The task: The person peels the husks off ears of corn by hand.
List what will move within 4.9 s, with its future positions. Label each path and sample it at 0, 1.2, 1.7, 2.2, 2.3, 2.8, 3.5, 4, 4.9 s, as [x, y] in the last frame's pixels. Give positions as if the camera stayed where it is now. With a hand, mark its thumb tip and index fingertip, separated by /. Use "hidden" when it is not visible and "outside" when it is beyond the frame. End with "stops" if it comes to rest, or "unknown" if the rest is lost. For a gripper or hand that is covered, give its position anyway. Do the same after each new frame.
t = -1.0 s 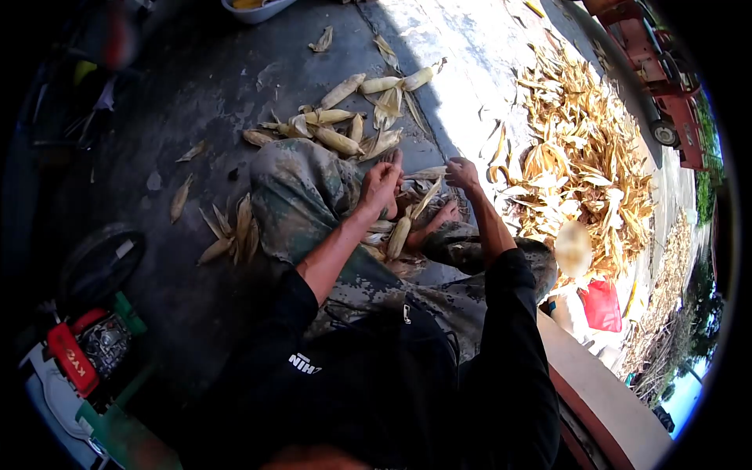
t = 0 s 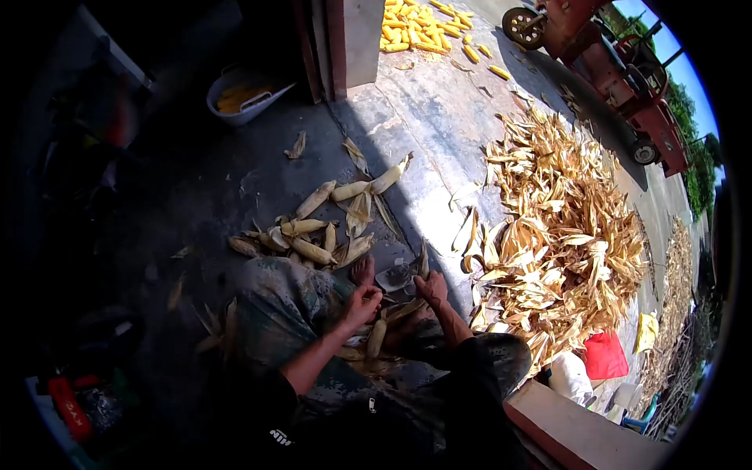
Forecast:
ear of corn: [423, 268] [388, 353] [378, 340] [338, 324] [348, 333] [382, 367] [380, 356] [344, 315] [362, 338]
bunch of dry corn husk leaves: hidden hidden hidden [359, 334] [367, 335] [359, 372] [351, 372] [354, 337] [353, 360]
left hand: [380, 293]/[379, 292] [394, 345]/[389, 317] [389, 319]/[387, 306] [335, 273]/[349, 284] [348, 280]/[362, 290] [395, 340]/[397, 332] [398, 345]/[395, 319] [351, 292]/[358, 305] [377, 309]/[377, 304]
right hand: [417, 278]/[427, 279] [417, 310]/[412, 318] [403, 312]/[405, 310] [385, 320]/[380, 327] [391, 319]/[382, 322] [416, 308]/[397, 318] [411, 307]/[399, 319] [404, 313]/[412, 313] [362, 336]/[358, 329]

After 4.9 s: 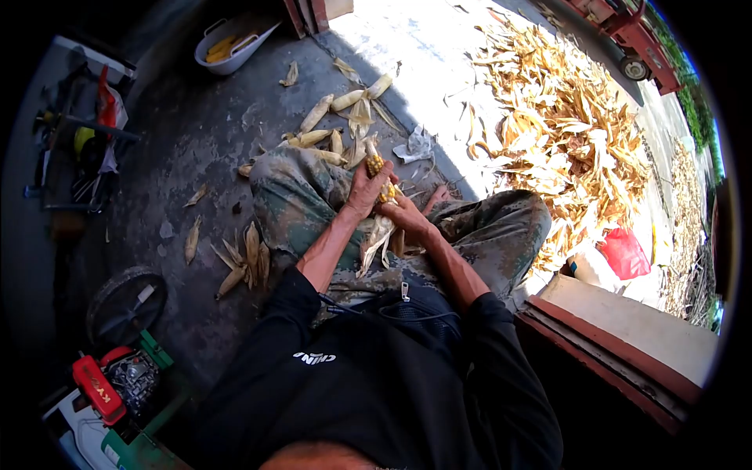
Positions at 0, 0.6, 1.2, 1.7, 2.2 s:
ear of corn: [381, 177] [379, 176] [366, 175] [381, 176] [394, 184]
bunch of dry corn husk leaves: [376, 237] [370, 239] [395, 232] hidden hidden
left hand: [391, 165]/[390, 164] [397, 176]/[388, 175] [381, 162]/[379, 164] [372, 153]/[385, 165] [393, 173]/[390, 176]
right hand: [381, 208]/[376, 205] [375, 209]/[373, 214] [391, 208]/[399, 202] [539, 111]/[555, 99] [398, 211]/[399, 200]

